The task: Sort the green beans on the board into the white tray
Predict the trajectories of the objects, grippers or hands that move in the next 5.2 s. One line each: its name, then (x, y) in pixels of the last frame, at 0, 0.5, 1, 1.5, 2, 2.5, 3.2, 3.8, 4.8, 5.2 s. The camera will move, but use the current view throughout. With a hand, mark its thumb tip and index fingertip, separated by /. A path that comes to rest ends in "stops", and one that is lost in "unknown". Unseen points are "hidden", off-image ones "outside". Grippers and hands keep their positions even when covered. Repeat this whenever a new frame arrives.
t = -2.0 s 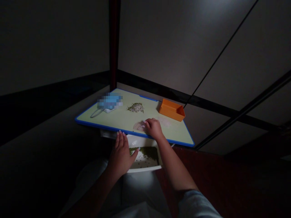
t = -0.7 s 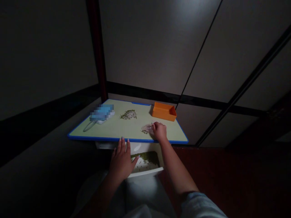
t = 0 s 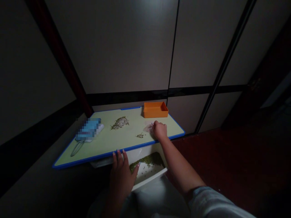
translucent pink scraper: (150, 128) (151, 130) (150, 130) (150, 132) (147, 135) (146, 136) (149, 132) (148, 133) (151, 130) (152, 129)
right hand: (154, 125)/(154, 126) (155, 126)/(155, 127) (154, 127)/(154, 127) (154, 128)/(154, 129) (150, 130)/(151, 132) (150, 132)/(150, 134) (153, 128)/(154, 129) (151, 129)/(151, 131) (154, 126)/(155, 128) (155, 126)/(157, 128)

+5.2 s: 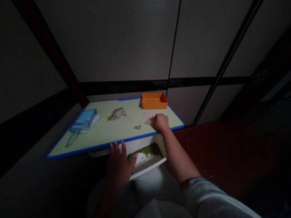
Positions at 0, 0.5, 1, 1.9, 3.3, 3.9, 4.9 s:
translucent pink scraper: (151, 121) (151, 120) (148, 119) (151, 119) (139, 123) (147, 124) (146, 124)
right hand: (154, 118)/(155, 119) (155, 116)/(156, 118) (152, 114)/(153, 117) (154, 116)/(156, 118) (142, 118)/(143, 119) (149, 119)/(150, 121) (149, 119)/(150, 121)

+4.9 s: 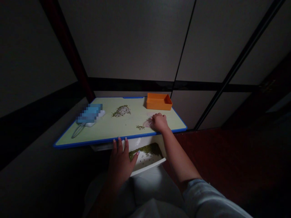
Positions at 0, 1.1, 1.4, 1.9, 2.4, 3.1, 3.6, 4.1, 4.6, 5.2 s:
translucent pink scraper: (148, 123) (148, 125) (147, 126) (147, 127) (147, 126) (147, 127) (146, 127) (145, 127) (142, 128) (146, 126)
right hand: (152, 119)/(152, 121) (152, 120)/(152, 123) (151, 121)/(152, 123) (150, 122)/(151, 124) (151, 121)/(152, 123) (150, 122)/(151, 125) (150, 122)/(151, 125) (148, 122)/(149, 124) (145, 123)/(146, 126) (150, 121)/(150, 124)

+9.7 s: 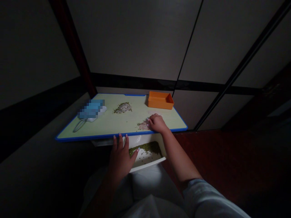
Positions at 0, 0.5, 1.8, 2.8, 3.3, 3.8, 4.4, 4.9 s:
translucent pink scraper: (145, 125) (144, 126) (139, 125) (141, 125) (143, 122) (152, 118) (141, 121) (143, 122)
right hand: (148, 120)/(149, 123) (148, 121)/(148, 123) (143, 120)/(144, 122) (145, 120)/(146, 122) (146, 118)/(148, 119) (155, 113)/(157, 116) (145, 116)/(146, 118) (148, 118)/(148, 121)

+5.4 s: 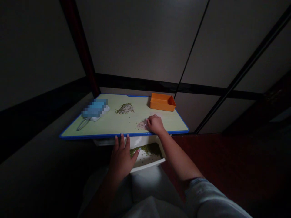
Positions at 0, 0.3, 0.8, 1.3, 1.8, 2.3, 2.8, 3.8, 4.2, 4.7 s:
translucent pink scraper: (143, 124) (145, 122) (143, 122) (142, 121) (141, 120) (135, 122) (135, 127) (136, 124) (135, 118) (130, 123)
small cluster of green beans: (140, 127) (139, 126) (139, 126) (139, 126) (139, 126) (136, 126) (135, 130) hidden hidden hidden
left hand: (137, 149)/(128, 136) (137, 149)/(128, 136) (137, 149)/(128, 136) (137, 149)/(128, 137) (138, 150)/(129, 137) (134, 151)/(122, 138) (136, 151)/(124, 137) (135, 151)/(122, 138) (131, 151)/(117, 139) (131, 151)/(118, 139)
right hand: (147, 120)/(148, 122) (149, 118)/(151, 121) (147, 118)/(149, 120) (145, 118)/(148, 119) (144, 118)/(147, 119) (138, 117)/(141, 119) (138, 122)/(141, 122) (141, 120)/(143, 121) (139, 114)/(141, 116) (132, 119)/(135, 118)

